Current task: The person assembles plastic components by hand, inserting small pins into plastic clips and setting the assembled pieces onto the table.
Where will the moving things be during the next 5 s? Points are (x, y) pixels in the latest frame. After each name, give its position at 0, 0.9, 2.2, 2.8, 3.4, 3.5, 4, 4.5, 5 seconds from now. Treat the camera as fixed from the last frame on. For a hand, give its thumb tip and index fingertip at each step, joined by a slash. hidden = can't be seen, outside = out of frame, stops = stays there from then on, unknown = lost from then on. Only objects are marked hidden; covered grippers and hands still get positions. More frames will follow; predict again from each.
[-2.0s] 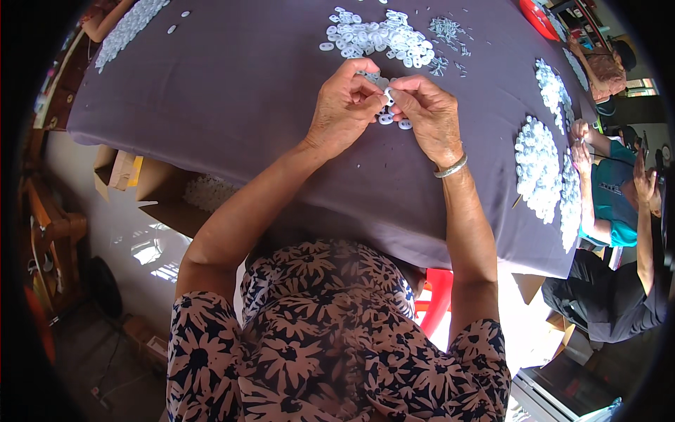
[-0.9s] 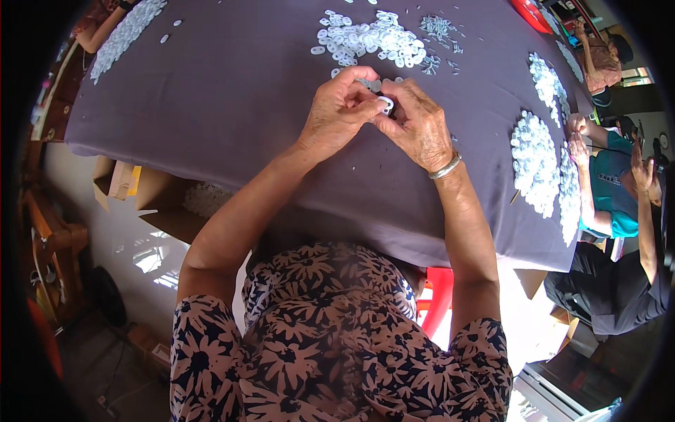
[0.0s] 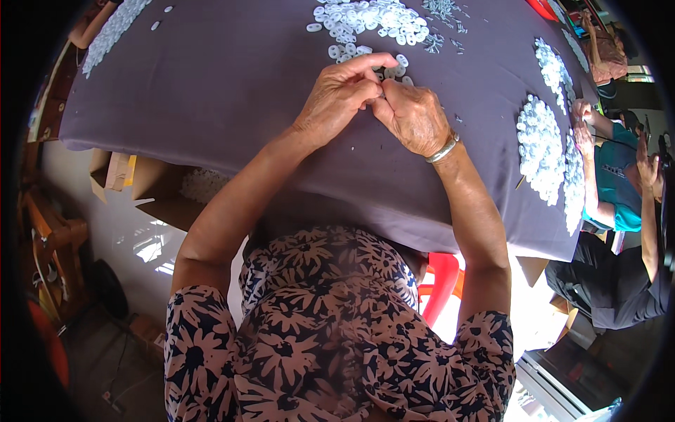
white plastic clip: hidden (397, 90) (368, 79) (366, 85) (374, 88) (377, 88) stops
left hand: (379, 87)/(396, 67) (234, 71)/(234, 67) (368, 81)/(367, 51) (366, 87)/(365, 63) (372, 88)/(371, 65) stops
right hand: (369, 102)/(388, 97) (400, 87)/(399, 81) (377, 78)/(375, 75) (449, 83)/(450, 82) (440, 98)/(445, 95) (444, 98)/(448, 95) (447, 107)/(447, 105) (443, 103)/(444, 101) (449, 89)/(449, 88)

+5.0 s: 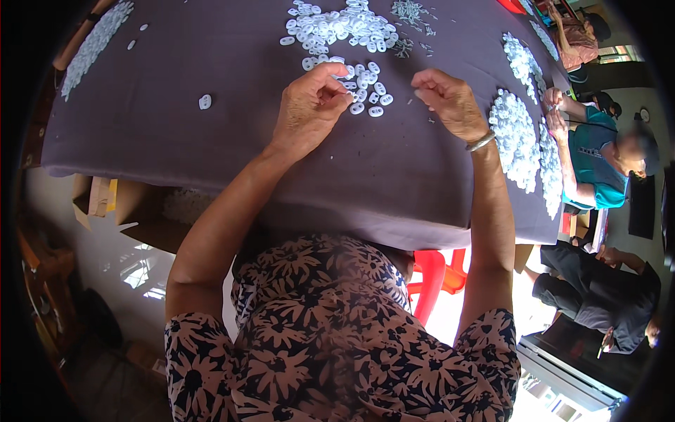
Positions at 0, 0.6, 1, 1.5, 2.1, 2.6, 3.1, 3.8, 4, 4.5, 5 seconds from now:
white plastic clip: (353, 96) (357, 90) (354, 88) (353, 89) (348, 86) (348, 82) (348, 88) (347, 88) stops
left hand: (350, 97)/(348, 74) (357, 94)/(352, 70) (354, 91)/(349, 69) (352, 92)/(346, 68) (349, 86)/(335, 68) (346, 85)/(334, 67) (348, 90)/(343, 63) (349, 89)/(340, 65) (349, 89)/(340, 65) (343, 88)/(334, 65) (343, 86)/(334, 66)
right hand: (421, 91)/(421, 89) (385, 75)/(382, 70) (361, 75)/(357, 63) (359, 79)/(357, 64) (355, 77)/(356, 65) (357, 84)/(353, 85) (359, 85)/(354, 79) (351, 81)/(352, 86) (355, 77)/(353, 82) (436, 69)/(431, 71) (437, 102)/(436, 98)

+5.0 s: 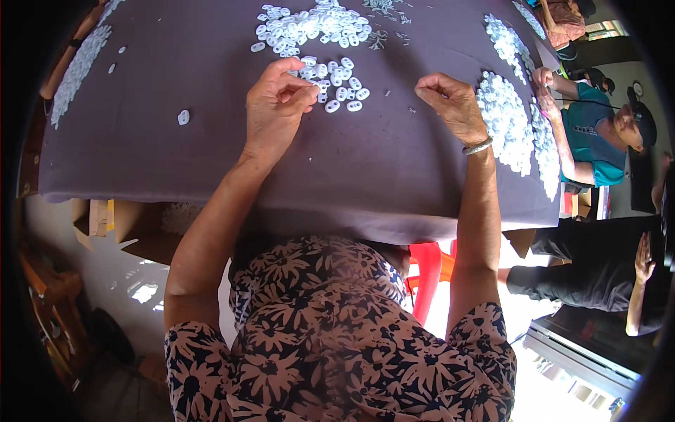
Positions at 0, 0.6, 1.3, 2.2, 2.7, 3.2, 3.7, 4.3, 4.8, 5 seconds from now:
white oval clip cover: (354, 105) (351, 108) (358, 110) (366, 90) (332, 70) (329, 73) (326, 73) (319, 83) (320, 81) (325, 84)
right hand: (418, 92)/(417, 88) (358, 110)/(358, 102) (363, 109)/(359, 100) (369, 90)/(369, 83) (345, 65)/(340, 63) (341, 68)/(337, 66) (339, 70)/(337, 66) (332, 80)/(329, 78) (328, 92)/(328, 79) (331, 100)/(329, 81)

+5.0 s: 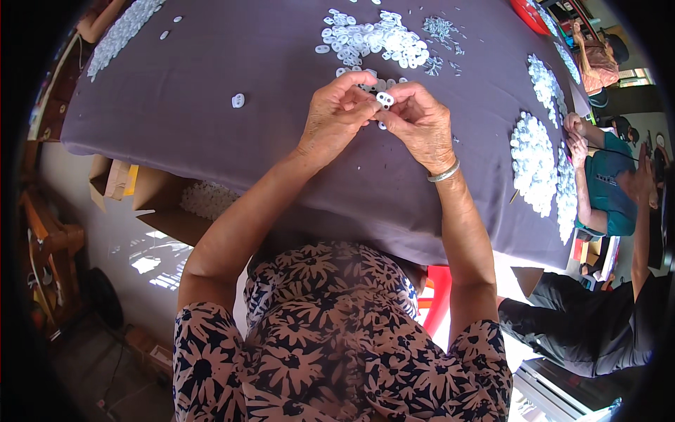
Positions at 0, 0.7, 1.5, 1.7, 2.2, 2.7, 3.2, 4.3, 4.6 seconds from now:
white plastic clip: (383, 104) (387, 112) (387, 120) (387, 125) (367, 102) (279, 94) (209, 98) stops
white oval clip cover: (385, 99) (387, 112) (387, 120) (387, 125) (367, 102) (279, 94) (209, 98) stops
white plastic clip: hidden hidden hidden hidden hidden (402, 113) (397, 114) (387, 107) (387, 110)
left hand: (377, 104)/(377, 81) (382, 105)/(382, 87) (382, 115)/(394, 92) (381, 117)/(394, 94) (358, 91)/(364, 81) (245, 78)/(250, 78) (360, 98)/(365, 84) (384, 108)/(378, 80) (382, 110)/(381, 87)
right hand: (383, 114)/(386, 96) (383, 118)/(389, 100) (371, 130)/(391, 119) (371, 131)/(389, 124) (404, 103)/(413, 106) (438, 90)/(437, 102) (400, 116)/(406, 108) (396, 106)/(396, 102) (393, 109)/(391, 108)

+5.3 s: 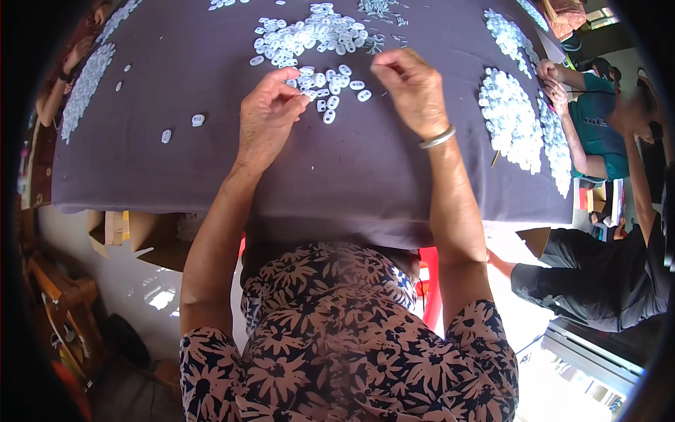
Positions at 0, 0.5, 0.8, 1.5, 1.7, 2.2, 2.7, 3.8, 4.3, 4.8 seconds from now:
white plastic clip: (310, 97) (311, 96) (316, 94) (316, 93) (316, 93) (311, 92) (309, 92) (295, 82) stops
left hand: (305, 98)/(301, 75) (310, 97)/(304, 75) (315, 96)/(308, 73) (315, 94)/(310, 73) (316, 95)/(311, 71) (312, 93)/(303, 69) (308, 91)/(296, 69) (292, 85)/(281, 69) stops
right hand: (375, 70)/(375, 66) (390, 90)/(390, 88) (352, 70)/(348, 72) (321, 77)/(318, 78) (319, 79)/(316, 82) (315, 80)/(314, 84) (318, 74)/(316, 78) (324, 101)/(326, 94) (333, 104)/(334, 97) (332, 128)/(330, 113)

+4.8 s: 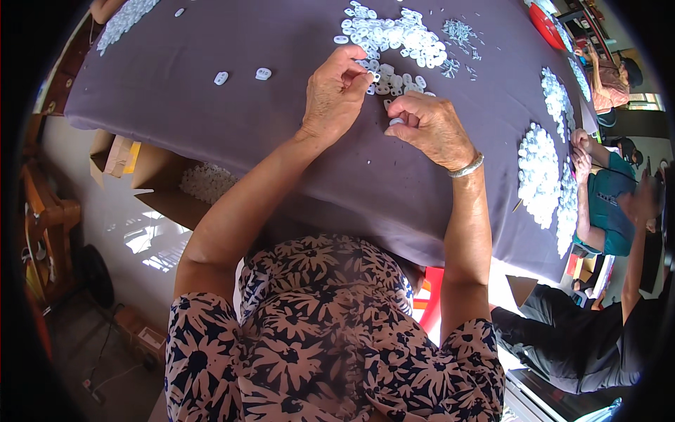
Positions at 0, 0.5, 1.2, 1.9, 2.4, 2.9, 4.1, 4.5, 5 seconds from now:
white plastic clip: (374, 77) (375, 78) (376, 78) (381, 81) (395, 96) (395, 97) (396, 96) (393, 98) (395, 106)
white oval clip cover: (397, 122) (394, 115) (391, 115) (382, 110) (408, 84) (405, 86) (400, 91) (394, 93) (396, 106)
left hand: (369, 77)/(365, 58) (371, 76)/(366, 58) (373, 78)/(368, 59) (378, 79)/(377, 59) (392, 98)/(394, 73) (392, 98)/(394, 73) (392, 95)/(392, 72) (395, 96)/(392, 74) (391, 98)/(402, 85)
right hand: (393, 131)/(396, 117) (395, 123)/(394, 110) (393, 118)/(405, 113) (390, 113)/(389, 106) (416, 84)/(410, 77) (412, 87)/(408, 80) (395, 103)/(399, 86) (388, 108)/(392, 83) (379, 115)/(396, 95)

